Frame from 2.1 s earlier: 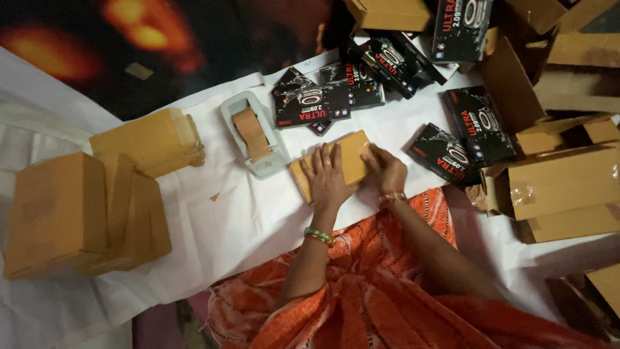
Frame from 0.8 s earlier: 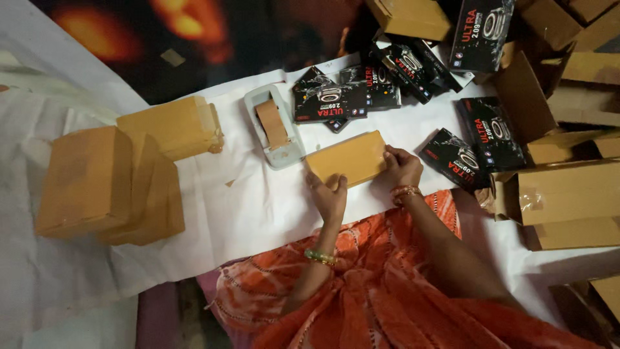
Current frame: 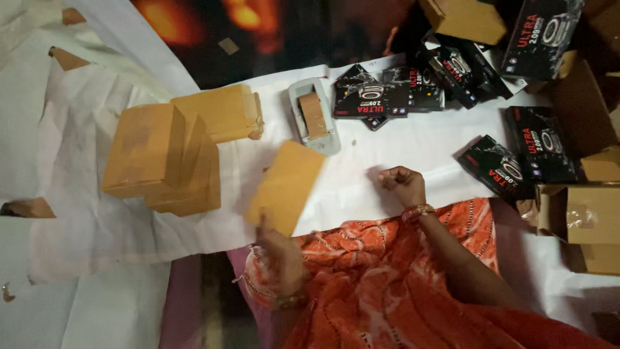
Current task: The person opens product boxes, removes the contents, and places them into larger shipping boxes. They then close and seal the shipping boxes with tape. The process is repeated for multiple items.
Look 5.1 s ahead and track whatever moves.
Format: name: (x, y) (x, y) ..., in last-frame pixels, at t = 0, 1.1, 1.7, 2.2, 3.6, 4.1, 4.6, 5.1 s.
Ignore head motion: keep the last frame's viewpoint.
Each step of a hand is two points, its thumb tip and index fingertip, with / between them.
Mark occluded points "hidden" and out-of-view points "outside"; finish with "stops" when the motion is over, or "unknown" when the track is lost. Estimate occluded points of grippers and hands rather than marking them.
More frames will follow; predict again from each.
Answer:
flat sealed brown cardboard box: (286, 187) (248, 164) stops
black ULTRA smartwatch box: (496, 168) (504, 163) (455, 154) (425, 157) (399, 149) (399, 149) (397, 149) (395, 156)
black ULTRA smartwatch box: (541, 144) (541, 144) (510, 134) (512, 140) (523, 140) stops
left hand: (266, 208)/(267, 206) (373, 160)/(375, 152) (377, 164)/(375, 159) (382, 167)/(378, 162) (387, 163)/(386, 165) (387, 163)/(384, 161) (386, 163)/(386, 163) (383, 164)/(384, 157)
right hand: (382, 176)/(383, 177) (495, 185)/(515, 158) (436, 171)/(459, 142) (470, 177)/(481, 140) (400, 175)/(409, 149) (399, 175)/(408, 151) (401, 174)/(406, 151) (406, 173)/(402, 150)

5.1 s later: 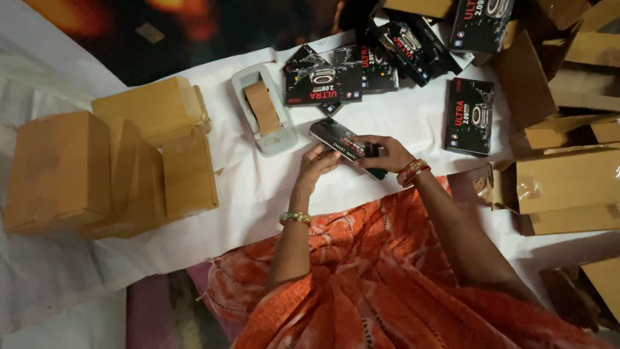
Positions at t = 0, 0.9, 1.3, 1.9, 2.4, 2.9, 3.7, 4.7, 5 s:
black ULTRA smartwatch box: (347, 146) (344, 144) (344, 146) (348, 143) (353, 144) (359, 150) (366, 147) (351, 144) (354, 140)
left hand: (336, 155)/(336, 147) (335, 153)/(332, 151) (311, 147)/(300, 133) (306, 142)/(313, 140) (316, 149)/(310, 131) (334, 178)/(322, 163) (367, 195)/(366, 157) (380, 170)/(391, 116) (384, 165)/(394, 113)
right hand: (359, 164)/(353, 139) (354, 157)/(351, 140) (356, 176)/(352, 132) (336, 171)/(322, 110) (345, 172)/(327, 120) (357, 176)/(328, 158) (396, 154)/(390, 147) (390, 138)/(379, 145) (379, 151)/(372, 148)

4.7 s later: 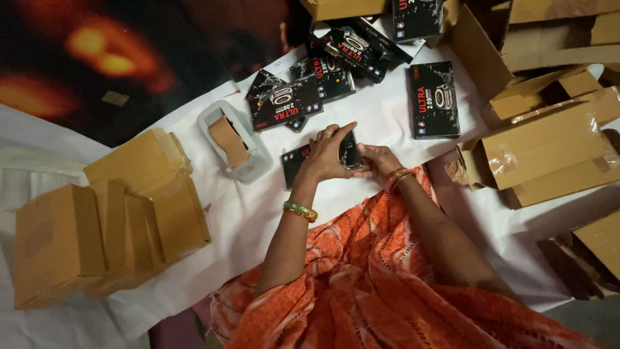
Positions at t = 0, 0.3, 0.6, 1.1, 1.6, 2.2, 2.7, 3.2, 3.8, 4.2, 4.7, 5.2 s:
black ULTRA smartwatch box: (321, 160) (322, 155) (321, 155) (315, 156) (283, 152) (267, 157) (264, 159) (281, 157) (278, 150) (260, 150) (269, 144) (268, 143)
white inner box tray: hidden hidden hidden hidden (315, 141) (312, 157) (305, 157) (314, 158) (311, 170) (314, 157) stops
left hand: (354, 179)/(353, 124) (355, 174)/(353, 122) (357, 174)/(355, 125) (339, 171)/(346, 136) (294, 153)/(279, 116) (282, 175)/(263, 135) (276, 178)/(259, 140) (294, 173)/(289, 135) (287, 168)/(269, 150) (277, 162)/(277, 172) (285, 156)/(272, 157) (283, 157)/(275, 158)
right hand: (360, 144)/(352, 152) (353, 158)/(348, 156) (365, 150)/(356, 151) (357, 156)/(350, 153) (356, 142)/(349, 143) (348, 153)/(343, 142) (330, 171)/(336, 146) (336, 174)/(339, 161) (328, 173)/(326, 167) (294, 181)/(297, 165) (292, 183)/(298, 170) (288, 175)/(289, 166)

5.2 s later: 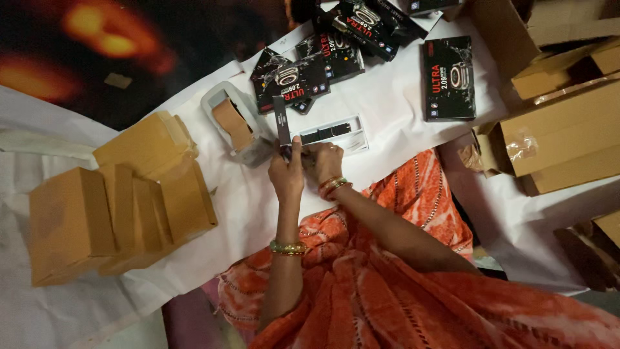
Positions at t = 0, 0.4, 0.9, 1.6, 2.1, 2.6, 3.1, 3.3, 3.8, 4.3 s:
smartwatch body: (306, 155) (301, 156) (301, 151) (343, 122) (362, 114) (340, 126) (339, 113) (331, 121) (305, 156) (301, 157)
white paper leaflet: (348, 143) (348, 143) (348, 143) (348, 143) (348, 143) (348, 143) (348, 143) (348, 143) (348, 143) (357, 123)
left hand: (297, 140)/(289, 140) (288, 139)/(285, 143) (292, 138)/(288, 144) (283, 139)/(283, 146) (288, 139)/(283, 145) stops
right hand: (303, 157)/(304, 149) (301, 167)/(313, 158) (300, 149)/(311, 142) (357, 110)/(338, 106) (376, 102)/(346, 94) (339, 122)/(336, 110) (343, 120)/(347, 107) (330, 129)/(333, 111) (303, 155)/(301, 147) (341, 145)/(334, 126)

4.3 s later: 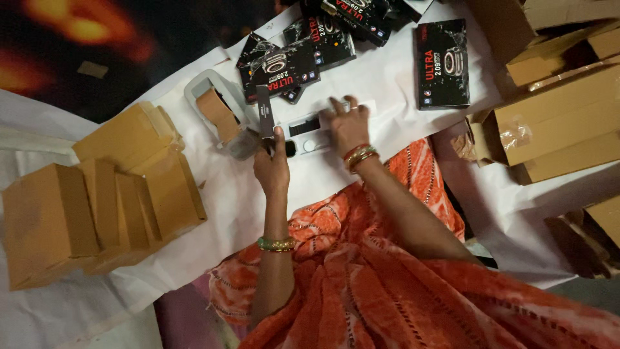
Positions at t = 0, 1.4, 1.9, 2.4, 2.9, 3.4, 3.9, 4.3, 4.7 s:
black ULTRA smartwatch box: (264, 115) (274, 113) stops
white paper leaflet: (347, 112) (362, 73) (347, 104) (354, 101) stops
black watch strap: (306, 125) (306, 125) (306, 125) (306, 125) (309, 128) (369, 56) (325, 82) (300, 115) (307, 126)
left hand: (280, 128)/(274, 133) (289, 129)/(280, 137) stops
right hand: (332, 135)/(324, 114) (363, 84)/(357, 82) (333, 122)/(329, 118) (337, 118)/(340, 108) (324, 121)/(332, 117) (387, 63)/(378, 69) (352, 84)/(352, 74) (326, 105)/(332, 97) (332, 116)/(340, 110)

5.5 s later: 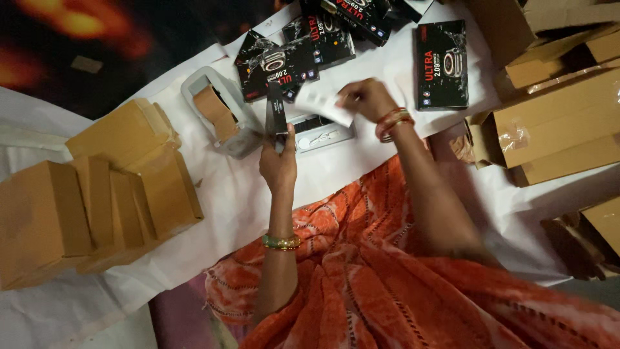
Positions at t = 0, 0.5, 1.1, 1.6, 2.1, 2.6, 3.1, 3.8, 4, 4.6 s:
black ULTRA smartwatch box: (276, 113) (295, 121) (312, 131) (312, 129) (311, 132) (317, 128) (319, 126) (308, 134) (317, 126) (346, 101)
white paper leaflet: (325, 103) (333, 137) hidden hidden hidden hidden hidden hidden hidden hidden
small open brown cardboard box: (572, 9) (572, 9) (572, 9) (572, 9) (572, 9) (572, 9) outside (334, 126) (331, 126) (283, 145)
left hand: (292, 127)/(280, 130) (327, 136)/(282, 121) (316, 154)/(279, 138) (323, 160)/(284, 138) (326, 164)/(285, 135) (307, 156)/(284, 139) (305, 149)/(284, 135) (311, 141)/(291, 139) (287, 134)/(283, 128) (221, 159)/(205, 137)
right hand: (339, 103)/(339, 97) (362, 84)/(363, 92) (345, 125)/(354, 104) (342, 131)/(353, 103) (326, 145)/(335, 114) outside outside (380, 80)/(379, 65) (418, 79)/(424, 61) (342, 136)/(323, 104)

